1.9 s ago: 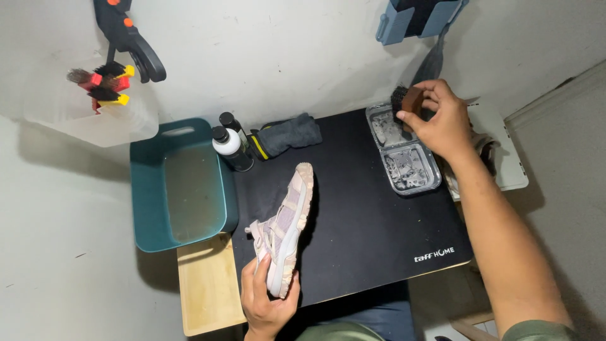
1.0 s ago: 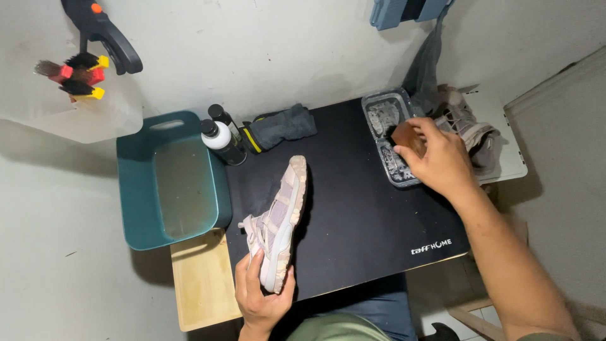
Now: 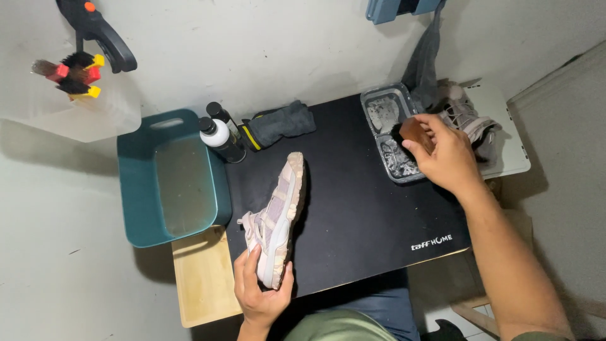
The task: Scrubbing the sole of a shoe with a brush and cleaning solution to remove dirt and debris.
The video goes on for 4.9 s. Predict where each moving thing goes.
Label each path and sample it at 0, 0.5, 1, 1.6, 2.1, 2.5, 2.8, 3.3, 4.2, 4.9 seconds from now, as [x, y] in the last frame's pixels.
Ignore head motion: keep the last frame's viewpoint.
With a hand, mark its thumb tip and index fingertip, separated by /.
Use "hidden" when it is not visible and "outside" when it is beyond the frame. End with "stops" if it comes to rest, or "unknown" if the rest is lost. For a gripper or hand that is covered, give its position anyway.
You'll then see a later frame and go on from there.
pale pink sneaker: [277, 220] [278, 219] [279, 221] [275, 221] [308, 224] [314, 228] [317, 224] [302, 226] [299, 209] [299, 195]
wooden scrub brush: [411, 134] [412, 137] [412, 144] [408, 150] [406, 142] [410, 155] [404, 156] [399, 153] [278, 280] hidden
left hand: [287, 263]/[257, 248] [287, 261]/[256, 248] [288, 263]/[256, 248] [282, 266]/[258, 251] [293, 266]/[276, 244] [300, 280]/[283, 252] [333, 281]/[302, 253] [306, 274]/[262, 245] [289, 259]/[265, 234] [305, 236]/[273, 211]
right hand: [405, 145]/[413, 121] [409, 151]/[417, 125] [407, 156]/[416, 132] [417, 159]/[413, 139] [406, 155]/[412, 131] [421, 141]/[409, 142] [410, 146]/[403, 149] [409, 147]/[399, 144] [270, 278]/[277, 257] [290, 225]/[301, 208]

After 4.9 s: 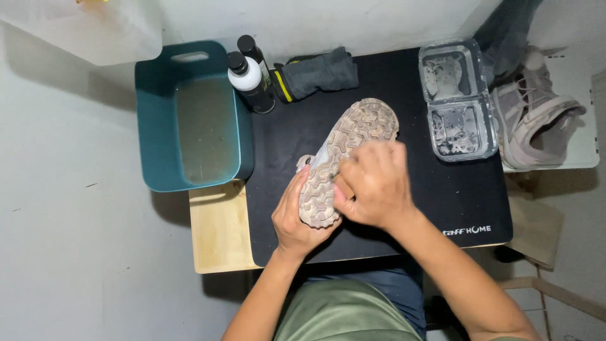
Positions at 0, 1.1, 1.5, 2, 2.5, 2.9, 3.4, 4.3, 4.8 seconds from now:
pale pink sneaker: [339, 159] [341, 159] [345, 158] [342, 156] [349, 159] [351, 159] [352, 160] [358, 139] [332, 187]
wooden scrub brush: hidden [352, 192] [352, 195] [347, 194] [334, 220] [323, 241] hidden hidden [343, 158]
right hand: [327, 193]/[341, 175] [335, 199]/[345, 180] [338, 206]/[345, 184] [333, 199]/[346, 184] [315, 238]/[323, 220] [317, 232]/[328, 216] [320, 240]/[323, 221] [322, 209]/[333, 197] [324, 165]/[339, 155]

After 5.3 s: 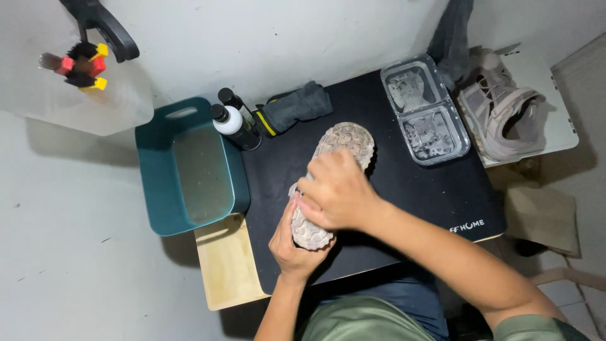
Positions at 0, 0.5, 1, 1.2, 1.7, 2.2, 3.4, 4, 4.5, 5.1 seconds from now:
pale pink sneaker: [339, 152] [338, 161] [339, 162] [322, 201] [319, 204] [347, 153] [318, 221] [337, 168] [343, 151] [340, 156]
wooden scrub brush: hidden hidden hidden hidden hidden hidden [325, 185] [316, 228] [319, 197] [319, 185]
left hand: [332, 228]/[295, 200] [322, 225]/[296, 202] [320, 222]/[296, 202] [339, 226]/[295, 200] [338, 226]/[294, 200] [328, 227]/[298, 201] [330, 227]/[295, 202] [318, 221]/[295, 201] [340, 226]/[296, 199] [329, 226]/[289, 201]
right hand: [300, 201]/[313, 194] [294, 227]/[308, 216] [294, 220]/[306, 212] [310, 163]/[324, 157] [308, 170]/[323, 165] [302, 195]/[316, 184] [307, 200]/[317, 162] [298, 242]/[303, 205] [298, 212]/[314, 184] [293, 201]/[314, 176]

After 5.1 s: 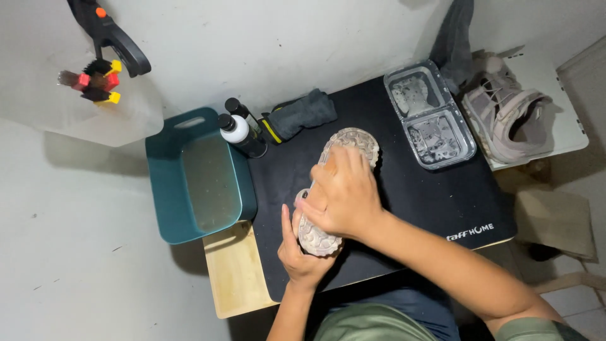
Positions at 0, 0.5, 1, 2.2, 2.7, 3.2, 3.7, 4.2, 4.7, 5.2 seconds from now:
pale pink sneaker: [342, 161] [339, 170] [332, 186] [337, 167] [332, 184] [331, 185] [327, 178] [327, 195] [338, 252] [325, 234]
wooden scrub brush: [322, 189] [305, 238] [301, 279] [310, 233] [310, 269] [320, 261] [334, 225] [379, 225] [434, 270] [369, 249]
left hand: [333, 230]/[292, 207] [312, 230]/[283, 206] [293, 223]/[297, 212] [335, 231]/[276, 206] [323, 230]/[277, 208] [316, 225]/[276, 207] [333, 241]/[278, 206] [334, 233]/[286, 220] [314, 275]/[274, 223] [310, 241]/[299, 202]
right hand: [296, 206]/[317, 181] [287, 245]/[300, 215] [283, 288]/[295, 255] [292, 238]/[305, 209] [292, 278]/[300, 245] [300, 273]/[308, 240] [316, 252]/[319, 225] [364, 235]/[369, 211] [443, 292]/[421, 253] [350, 269]/[355, 231]

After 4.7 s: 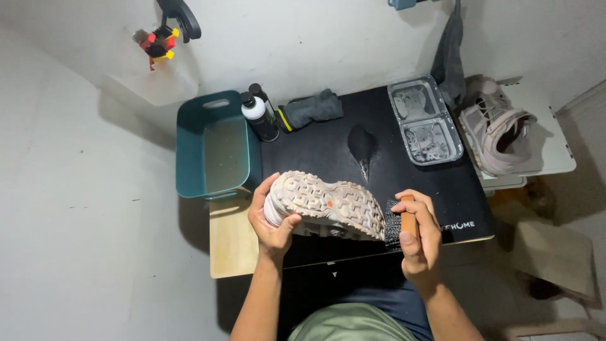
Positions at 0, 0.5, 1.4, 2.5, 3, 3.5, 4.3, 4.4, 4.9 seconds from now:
pale pink sneaker: [325, 206] [317, 197] [338, 207] [348, 228] [344, 219] [343, 214] [342, 216] [341, 217] [341, 228]
wooden scrub brush: [401, 222] [351, 205] [331, 151] [320, 176] [321, 163] [333, 157] [329, 164] [334, 159] [316, 181]
left hand: [302, 218]/[275, 176] [303, 198]/[300, 170] [300, 188]/[301, 171] [302, 185]/[302, 172] [296, 183]/[301, 173] [305, 187]/[301, 173] [300, 191]/[299, 176] [301, 194]/[301, 177] [298, 189]/[300, 174]
right hand: [405, 234]/[394, 212] [333, 218]/[342, 191] [312, 169]/[322, 150] [301, 197]/[309, 175] [303, 177]/[315, 158] [314, 170]/[327, 156] [310, 174]/[324, 160] [317, 167]/[333, 154] [300, 193]/[308, 172]

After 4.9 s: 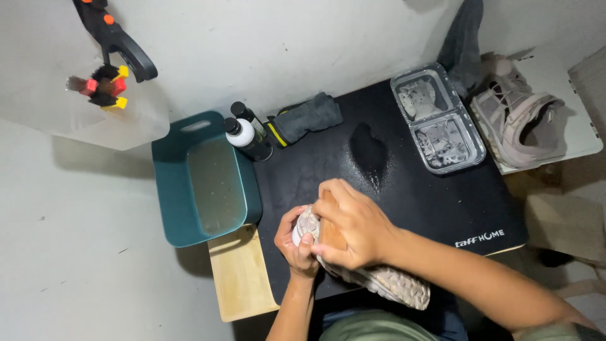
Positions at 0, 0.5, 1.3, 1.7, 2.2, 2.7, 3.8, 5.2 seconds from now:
pale pink sneaker: [365, 275] [369, 276] [363, 289] [361, 291] [355, 286] [339, 273] [341, 268] [329, 242]
wooden scrub brush: [330, 229] [328, 238] [345, 279] [344, 283] [348, 281] [357, 287] [362, 281] [356, 278]
left hand: [308, 234]/[307, 210] [291, 221]/[311, 212] [298, 213]/[319, 208] [301, 213]/[322, 211] [305, 214]/[326, 216] [303, 213]/[324, 212] [306, 209]/[328, 208] [303, 214]/[325, 211]
right hand: [313, 249]/[318, 217] [318, 262]/[300, 219] [340, 303]/[305, 260] [343, 307]/[303, 266] [351, 309]/[311, 266] [354, 312]/[321, 270] [363, 304]/[322, 266] [345, 306]/[321, 253]

